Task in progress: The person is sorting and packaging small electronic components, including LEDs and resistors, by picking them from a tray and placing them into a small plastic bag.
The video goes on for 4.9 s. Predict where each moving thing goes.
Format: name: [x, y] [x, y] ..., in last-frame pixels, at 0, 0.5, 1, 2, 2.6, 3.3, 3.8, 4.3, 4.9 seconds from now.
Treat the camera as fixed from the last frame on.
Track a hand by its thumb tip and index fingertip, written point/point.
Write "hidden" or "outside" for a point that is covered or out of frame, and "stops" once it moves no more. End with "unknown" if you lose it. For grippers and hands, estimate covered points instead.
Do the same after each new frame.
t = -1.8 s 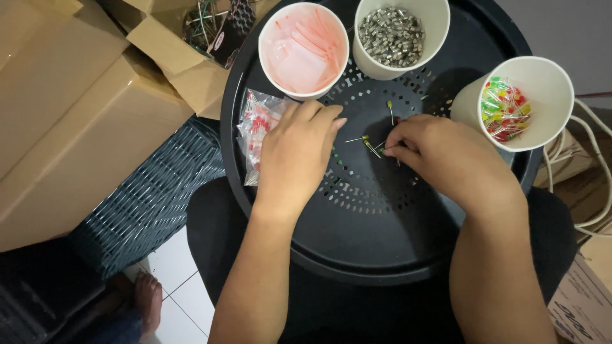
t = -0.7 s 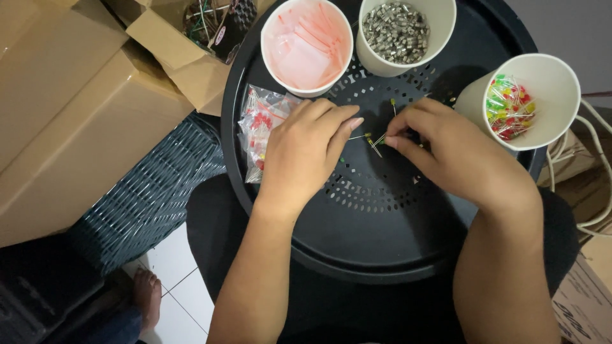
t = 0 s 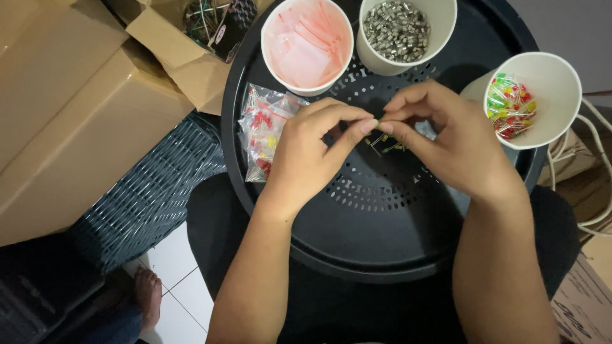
green LED: [377, 122] [361, 116] hidden hidden hidden hidden hidden hidden hidden
green LED: [389, 149] [389, 149] [389, 149] [386, 151] [379, 130] [352, 101] hidden hidden hidden
left hand: [370, 124]/[374, 120] [345, 113]/[351, 105] [321, 119]/[328, 111] [327, 122]/[345, 102] [376, 129]/[374, 127] [338, 102]/[342, 93] [325, 112]/[337, 100] [323, 113]/[334, 100] [317, 129]/[342, 98]
right hand: [384, 131]/[389, 112] [388, 119]/[392, 103] [392, 117]/[394, 102] [393, 150]/[393, 152] [387, 132]/[381, 129] [390, 106]/[390, 93] [392, 102]/[391, 91] [402, 125]/[397, 126] [393, 138]/[394, 140]

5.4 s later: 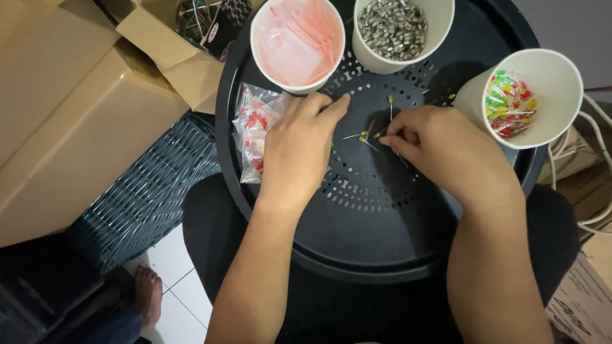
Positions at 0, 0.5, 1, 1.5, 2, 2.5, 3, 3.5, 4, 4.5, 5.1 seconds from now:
small LED with wire legs: [384, 140] [372, 120] [377, 112] [344, 97] hidden hidden hidden hidden hidden hidden hidden
left hand: [328, 123]/[347, 98] [363, 120]/[366, 112] [360, 113]/[362, 113] [332, 103]/[340, 92] [327, 107]/[340, 95] [322, 112]/[335, 93] [332, 120]/[350, 91] [320, 123]/[354, 86] [325, 122]/[355, 89] stops
right hand: [389, 140]/[393, 144] [377, 129]/[376, 120] [375, 121]/[374, 97] [409, 92]/[396, 97] [399, 97]/[386, 106] [396, 99]/[386, 108] [394, 105]/[384, 108] [506, 98]/[514, 94] [502, 95]/[508, 95] [509, 107]/[489, 97] [502, 108]/[490, 100]

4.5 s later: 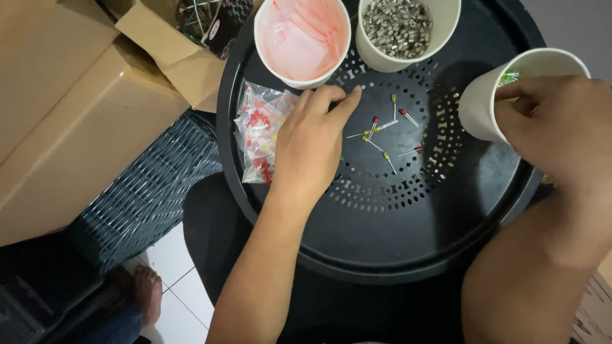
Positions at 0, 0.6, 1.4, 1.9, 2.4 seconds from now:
right hand: [514, 107]/[494, 96] [506, 108]/[494, 100] [523, 83]/[526, 79] [520, 84]/[528, 80] [513, 88]/[522, 74]

